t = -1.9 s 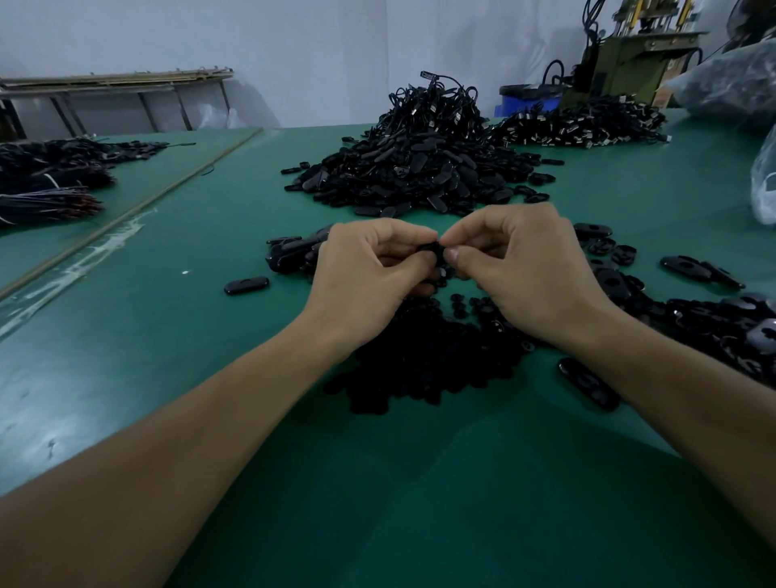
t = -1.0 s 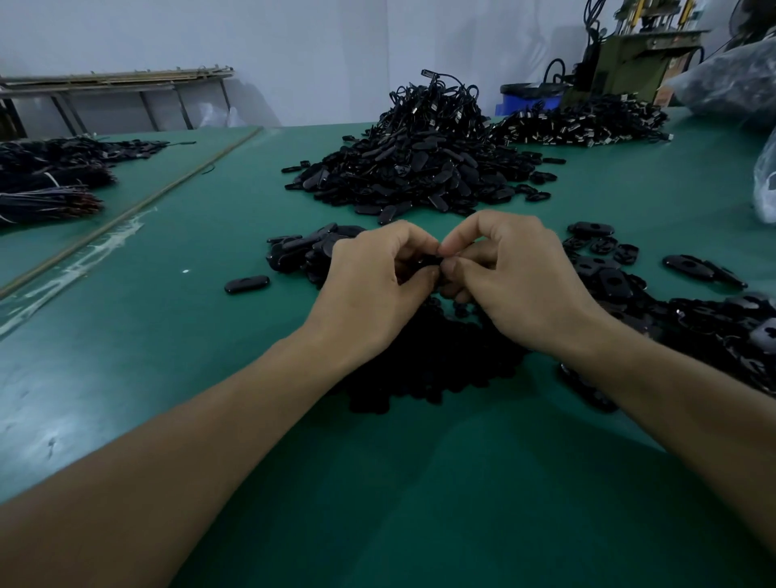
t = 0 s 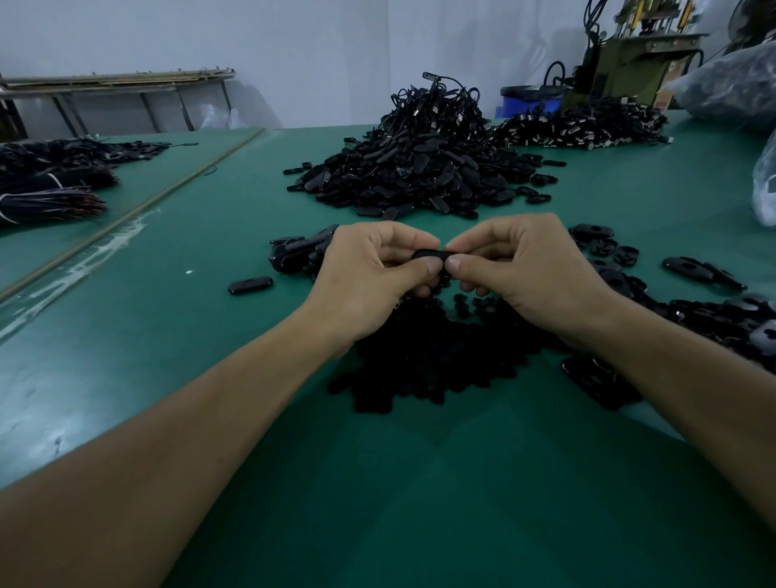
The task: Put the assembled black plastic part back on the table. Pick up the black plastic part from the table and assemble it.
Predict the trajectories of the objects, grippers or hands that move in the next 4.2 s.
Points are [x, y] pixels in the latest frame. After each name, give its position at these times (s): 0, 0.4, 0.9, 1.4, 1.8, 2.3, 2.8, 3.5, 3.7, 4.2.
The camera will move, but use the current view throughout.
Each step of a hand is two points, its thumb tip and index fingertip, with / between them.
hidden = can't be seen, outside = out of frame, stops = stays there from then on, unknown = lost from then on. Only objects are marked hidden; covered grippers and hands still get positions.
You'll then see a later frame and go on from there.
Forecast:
black oval plastic shell: [433, 256] [433, 255] [398, 236] [324, 237] hidden hidden hidden hidden hidden hidden
black oval plastic shell: hidden hidden hidden [497, 263] [494, 245] [434, 252] [430, 231] [407, 229] [408, 231] [415, 241]
left hand: [435, 267]/[435, 250] [438, 268]/[434, 253] [390, 240]/[396, 224] [337, 232]/[324, 218] [350, 230]/[348, 216] [433, 256]/[430, 225] [429, 249]/[429, 223] [399, 240]/[405, 210] [401, 242]/[407, 214] [408, 247]/[416, 222]
right hand: [445, 263]/[446, 257] [444, 259]/[449, 258] [480, 240]/[468, 227] [488, 273]/[481, 252] [479, 248]/[473, 237] [450, 252]/[443, 247] [447, 266]/[441, 257] [442, 295]/[452, 302] [451, 301]/[461, 306] [456, 266]/[437, 262]

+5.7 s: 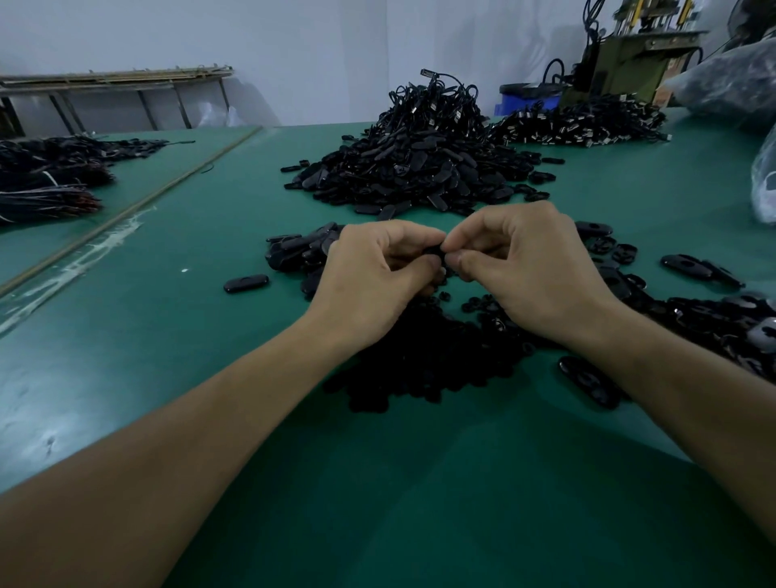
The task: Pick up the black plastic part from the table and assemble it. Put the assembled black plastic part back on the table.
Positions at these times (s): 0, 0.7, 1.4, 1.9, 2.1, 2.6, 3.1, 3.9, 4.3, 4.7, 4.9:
black oval plastic shell: [433, 253] [422, 254] [430, 253] [431, 255] [431, 253] [429, 253] [323, 224] hidden hidden hidden hidden
black oval plastic shell: hidden hidden hidden hidden hidden hidden hidden [482, 235] [435, 233] [433, 239] [437, 231]
left hand: [433, 264]/[448, 245] [428, 262]/[441, 253] [429, 267]/[434, 248] [430, 268]/[428, 254] [430, 266]/[430, 254] [429, 261]/[429, 252] [319, 219]/[319, 199] [387, 231]/[395, 236] [421, 219]/[437, 251] [420, 231]/[418, 226] [418, 232]/[416, 212]
right hand: [448, 255]/[440, 251] [440, 261]/[431, 253] [440, 261]/[448, 253] [438, 258]/[445, 254] [437, 256]/[445, 253] [440, 257]/[442, 251] [497, 266]/[489, 274] [480, 212]/[469, 217] [461, 208]/[442, 209] [443, 233]/[441, 224] [449, 236]/[452, 228]

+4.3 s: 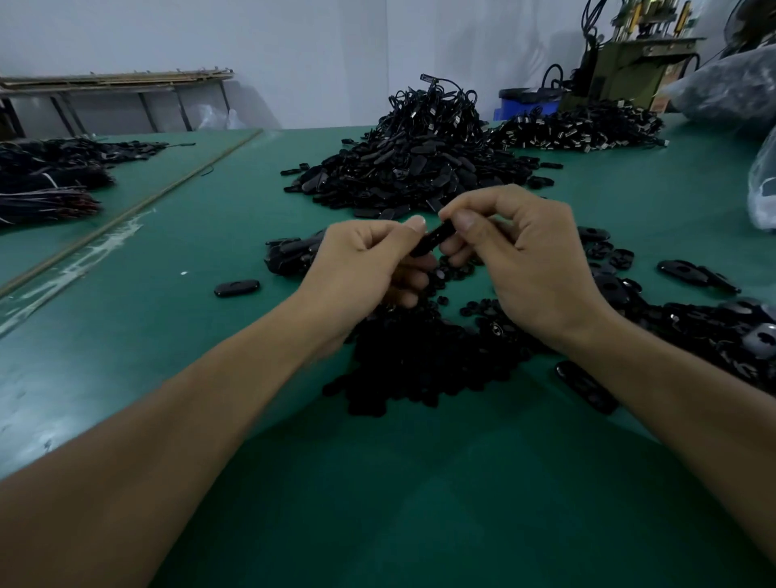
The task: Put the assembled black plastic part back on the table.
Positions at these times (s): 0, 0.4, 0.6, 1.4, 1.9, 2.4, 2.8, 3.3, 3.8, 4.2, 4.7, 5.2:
black oval plastic shell: [433, 238] [431, 244] [435, 236] [406, 224] [416, 244] [429, 241] [427, 250] [424, 252] [429, 249] [425, 253] [426, 250] [429, 255]
left hand: [419, 224]/[435, 255] [419, 236]/[416, 231] [416, 236]/[414, 217] [398, 237]/[391, 200] [407, 247]/[410, 223] [421, 251]/[431, 229] [409, 252]/[421, 233] [409, 259]/[419, 237] [423, 258]/[434, 240] [428, 265]/[438, 246] [422, 258]/[434, 248] [428, 269]/[431, 251]
right hand: [459, 213]/[440, 214] [441, 238]/[439, 229] [447, 241]/[450, 233] [431, 291]/[430, 293] [448, 243]/[437, 242] [444, 248]/[445, 240] [444, 245]/[434, 225] [436, 253]/[439, 250] [442, 252]/[446, 249] [438, 259]/[436, 254] [438, 250]/[443, 236] [440, 260]/[446, 257]

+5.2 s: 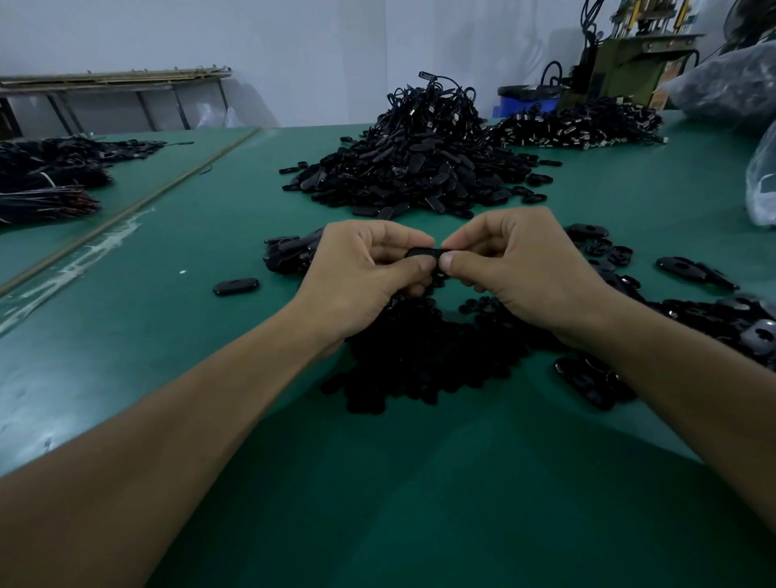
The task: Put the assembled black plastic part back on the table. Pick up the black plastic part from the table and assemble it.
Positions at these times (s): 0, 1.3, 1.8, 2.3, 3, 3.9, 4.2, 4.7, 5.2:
black oval plastic shell: [428, 253] [315, 242] hidden hidden hidden hidden hidden hidden hidden
black oval plastic shell: hidden [460, 272] [426, 250] [420, 248] [415, 234] [407, 244] [412, 251] [413, 249] [424, 251]
left hand: [426, 267]/[430, 249] [314, 235]/[311, 232] [412, 216]/[414, 242] [416, 252]/[417, 231] [422, 247]/[416, 223] [401, 245]/[410, 222] [406, 251]/[412, 233] [413, 257]/[419, 236] [428, 264]/[430, 243]
right hand: [439, 258]/[445, 254] [472, 267]/[452, 261] [437, 251]/[431, 253] [436, 253]/[436, 242] [438, 261]/[430, 265] [435, 265]/[432, 270] [430, 273]/[437, 267] [427, 262]/[424, 258] [433, 256]/[440, 247]

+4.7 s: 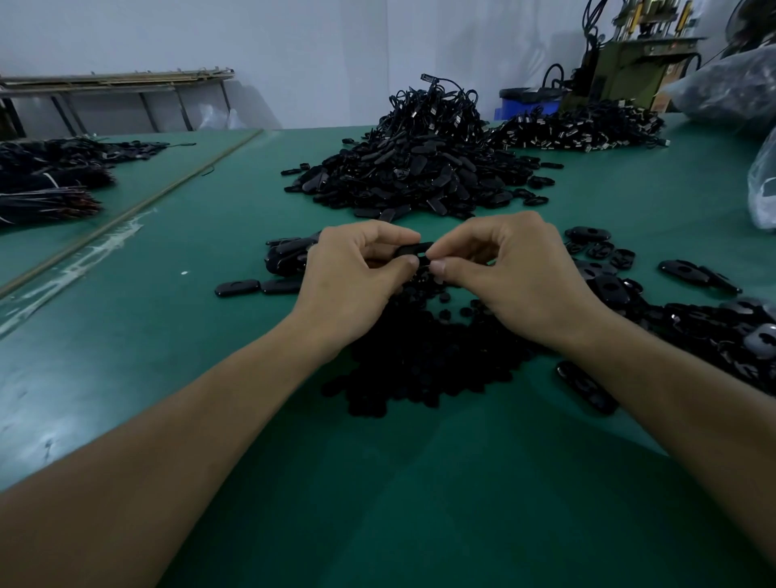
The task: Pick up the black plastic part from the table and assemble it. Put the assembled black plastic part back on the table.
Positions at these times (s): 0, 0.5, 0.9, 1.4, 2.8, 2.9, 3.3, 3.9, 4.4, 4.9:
black oval plastic shell: [415, 251] [425, 253] [430, 250] [429, 253] [433, 251] [432, 250] [427, 253] [328, 243] hidden hidden
black oval plastic shell: hidden hidden hidden hidden hidden hidden hidden [477, 267] [453, 261] [418, 251]
left hand: [415, 259]/[421, 238] [430, 266]/[432, 246] [428, 263]/[433, 242] [428, 268]/[436, 245] [431, 266]/[429, 250] [430, 264]/[428, 250] [421, 266]/[422, 255] [329, 236]/[324, 229] [352, 233]/[359, 234] [409, 246]/[419, 233]
right hand: [428, 264]/[425, 261] [435, 258]/[442, 250] [439, 249]/[447, 244] [436, 260]/[442, 255] [441, 260]/[451, 256] [439, 258]/[449, 254] [439, 258]/[438, 255] [481, 268]/[484, 275] [480, 257]/[462, 235] [424, 252]/[425, 243]

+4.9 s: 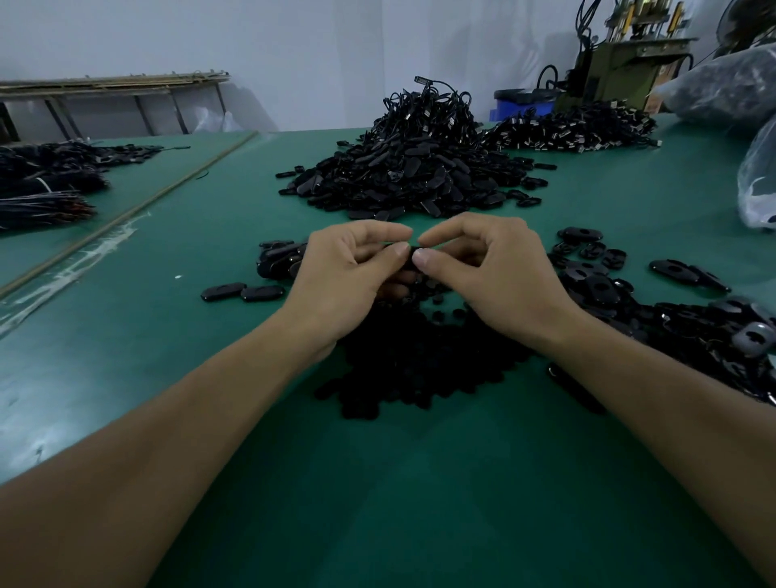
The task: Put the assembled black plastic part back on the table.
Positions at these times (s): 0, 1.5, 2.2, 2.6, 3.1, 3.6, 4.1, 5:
left hand: [401, 248]/[411, 236] [389, 252]/[394, 239] [413, 260]/[414, 245] [418, 266]/[422, 251] [419, 270]/[424, 249] [391, 250]/[392, 233] [405, 251]/[407, 232] [422, 266]/[427, 245]
right hand: [416, 255]/[416, 245] [431, 265]/[429, 250] [430, 251]/[430, 248] [431, 256]/[425, 254] [426, 264]/[432, 256] [442, 244]/[425, 235] [431, 250]/[434, 242] [432, 253]/[431, 251]

